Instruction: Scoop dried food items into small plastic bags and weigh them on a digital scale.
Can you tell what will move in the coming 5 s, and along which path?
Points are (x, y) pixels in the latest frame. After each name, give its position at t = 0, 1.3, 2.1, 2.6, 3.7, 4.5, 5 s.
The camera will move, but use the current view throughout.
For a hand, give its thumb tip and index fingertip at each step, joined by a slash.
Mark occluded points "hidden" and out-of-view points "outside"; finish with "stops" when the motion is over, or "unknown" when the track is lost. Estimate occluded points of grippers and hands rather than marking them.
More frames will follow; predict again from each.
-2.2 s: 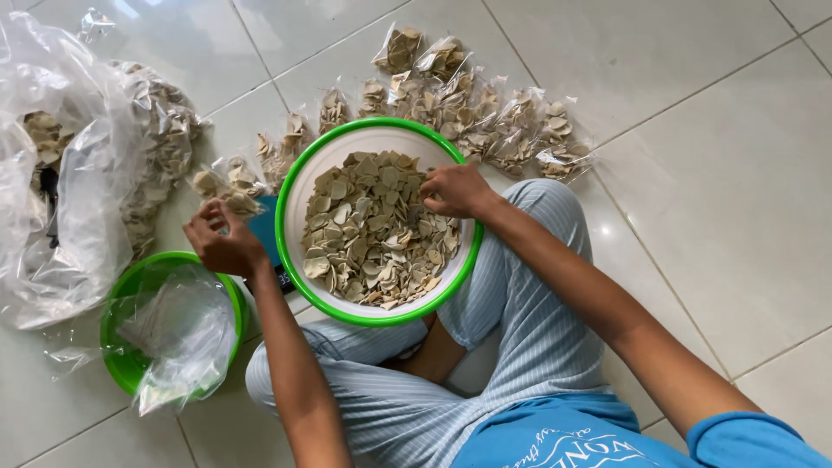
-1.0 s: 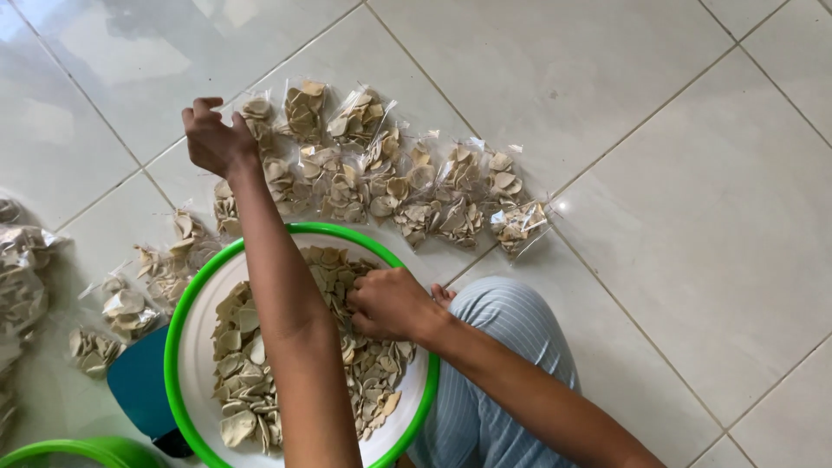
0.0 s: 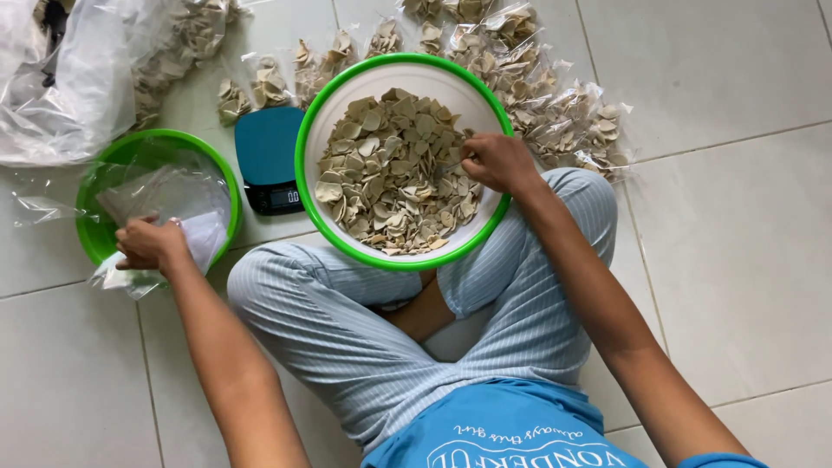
small clear plastic bag: (137, 266) (405, 223) (416, 224) (402, 253) (403, 245) (402, 249) (334, 216)
metal spoon: (449, 169) (477, 176) (497, 184) (477, 191) (404, 256) (385, 268) (419, 203)
left hand: (173, 221)/(150, 224) (404, 223)/(392, 195) (412, 226)/(400, 197) (397, 236)/(407, 227) (414, 258)/(440, 233) (366, 229)/(387, 240) (304, 215)/(314, 234)
right hand: (463, 161)/(465, 164) (437, 221)/(406, 194) (452, 226)/(421, 205) (441, 235)/(404, 225) (449, 266)/(419, 263) (416, 269)/(368, 252) (439, 220)/(416, 208)

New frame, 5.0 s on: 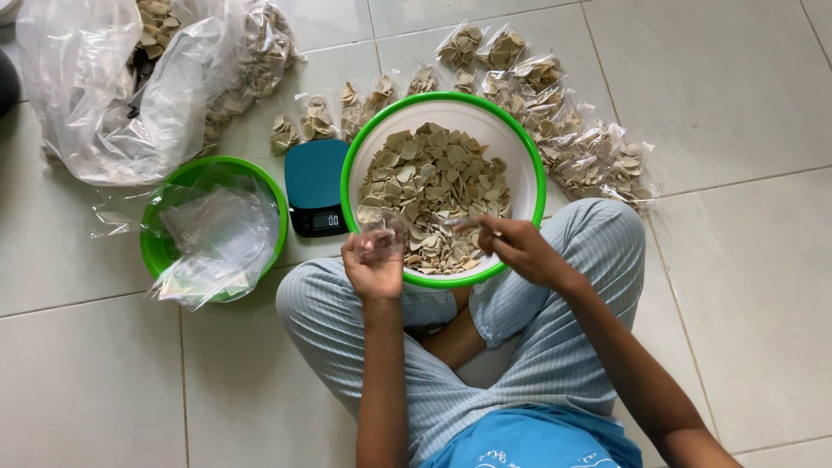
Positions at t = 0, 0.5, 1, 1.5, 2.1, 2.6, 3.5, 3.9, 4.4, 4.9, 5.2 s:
small clear plastic bag: (380, 238) (381, 237) (385, 246) (387, 246) (391, 237) (392, 215) stops
metal spoon: (465, 226) hidden hidden hidden hidden (469, 185) hidden hidden hidden hidden hidden
left hand: (352, 236)/(361, 254) (360, 234)/(365, 253) (364, 239)/(370, 260) (364, 239)/(370, 259) (369, 234)/(374, 252) (374, 221)/(379, 232) stops
right hand: (484, 242)/(463, 231) (469, 184)/(466, 181) (461, 186)/(442, 176) (469, 218)/(453, 214) (473, 246)/(480, 252) (482, 181)/(488, 197) (482, 234)/(472, 230) (466, 239)/(467, 240) (477, 239)/(485, 240) (475, 226)/(487, 230) (484, 197)/(498, 199)

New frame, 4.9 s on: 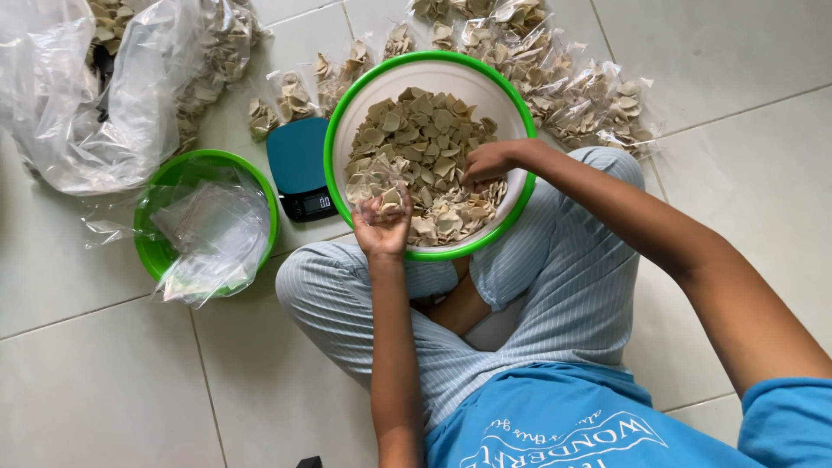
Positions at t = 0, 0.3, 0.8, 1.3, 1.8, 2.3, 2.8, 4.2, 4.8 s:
small clear plastic bag: (381, 196) (379, 194) (401, 179) (395, 184) (396, 188) (395, 191) (392, 191) (395, 174) (383, 173)
metal spoon: hidden hidden (429, 132) (454, 108) hidden hidden hidden (416, 109) (457, 170)
left hand: (361, 199)/(369, 212) (358, 199)/(366, 212) (380, 189)/(393, 181) (376, 189)/(394, 182) (377, 191)/(390, 198) (375, 192)/(390, 197) (372, 194)/(385, 199) (370, 181)/(389, 170) (371, 184)/(376, 175)
right hand: (469, 191)/(481, 194) (473, 160)/(488, 160) (440, 120)/(457, 133) (472, 110)/(473, 114) (491, 188)/(483, 187) (478, 205)/(480, 206) (473, 199)/(488, 200) (452, 118)/(454, 114) (478, 177)/(477, 174)

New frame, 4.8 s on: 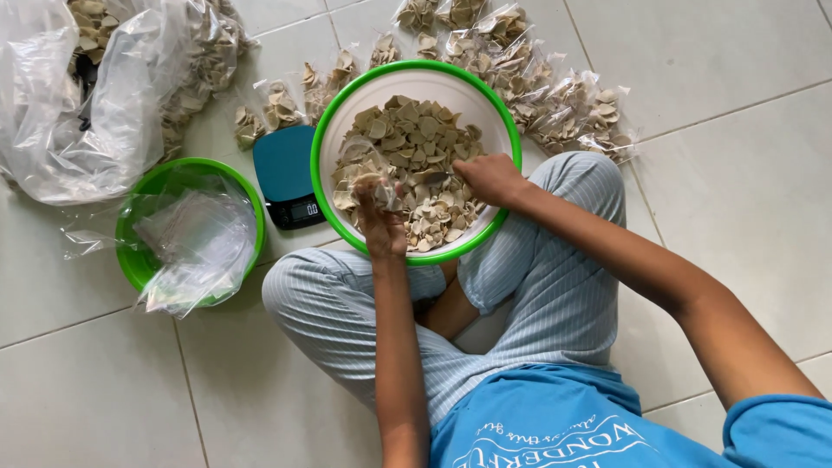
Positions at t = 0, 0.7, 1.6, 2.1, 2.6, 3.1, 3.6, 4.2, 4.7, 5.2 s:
small clear plastic bag: (372, 179) (372, 173) (387, 162) (388, 171) (387, 186) (388, 179) (407, 180) (374, 179) (252, 133) (292, 153)
metal spoon: (445, 175) hidden hidden (411, 143) (420, 156) (416, 111) (421, 108) (432, 139) (432, 144) (431, 155)
left hand: (360, 190)/(364, 181) (368, 192)/(368, 190) (382, 194)/(378, 177) (374, 193)/(379, 173) (378, 195)/(384, 188) (367, 195)/(374, 181) (404, 193)/(385, 178) (365, 178)/(351, 181) (228, 132)/(220, 139) (273, 146)/(269, 145)
right hand: (466, 182)/(465, 179) (452, 214)/(463, 220) (411, 128)/(422, 133) (412, 141)/(419, 146) (430, 153)/(436, 150) (445, 138)/(456, 140) (420, 159)/(427, 151) (455, 170)/(466, 159) stops

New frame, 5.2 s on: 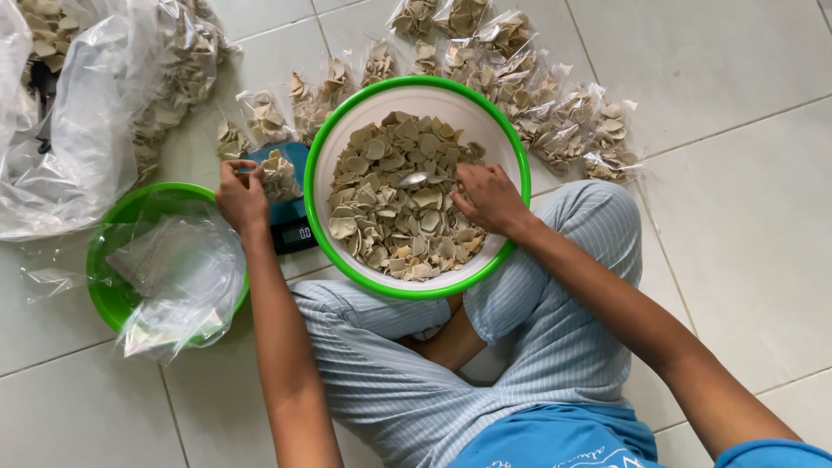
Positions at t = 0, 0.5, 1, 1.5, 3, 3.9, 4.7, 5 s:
small clear plastic bag: (277, 177) (282, 180) (282, 176) (282, 176) (387, 210) stops
metal spoon: (428, 179) (428, 179) (427, 180) (428, 182) (459, 203) (443, 200) (427, 201) (435, 199)
left hand: (255, 169)/(250, 168) (242, 178)/(244, 162) (251, 179)/(246, 163) (304, 167)/(241, 171) (401, 217)/(377, 195) stops
right hand: (452, 197)/(462, 191) (453, 197)/(462, 192) (453, 195)/(463, 192) (454, 195)/(464, 192) (503, 163)/(477, 183) (475, 173)/(453, 194) (448, 171)/(432, 193) (453, 169)/(443, 190)

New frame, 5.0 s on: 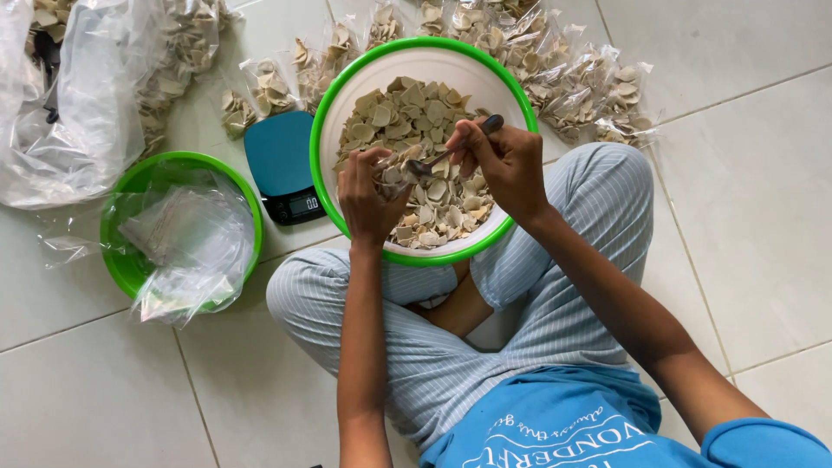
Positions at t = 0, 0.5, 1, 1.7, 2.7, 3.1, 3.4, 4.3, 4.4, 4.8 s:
small clear plastic bag: (394, 173) (396, 170) (393, 172) (391, 171) (386, 166) (273, 167) (232, 161) (291, 149) stops
metal spoon: (443, 155) (446, 148) (442, 152) (450, 141) (463, 128) (501, 151) (499, 132) stops
left hand: (409, 180)/(388, 155) (407, 178)/(390, 157) (407, 179)/(389, 153) (405, 179)/(387, 153) (401, 171)/(378, 151) (310, 157)/(265, 152) (252, 141)/(205, 153) (278, 135)/(273, 141) (280, 134)/(273, 139) (276, 131)/(264, 134)
right hand: (461, 122)/(451, 146) (463, 118)/(451, 143) (464, 122)/(449, 147) (469, 117)/(458, 136) (493, 105)/(472, 126) (486, 138)/(485, 152) (494, 121)/(502, 128) stops

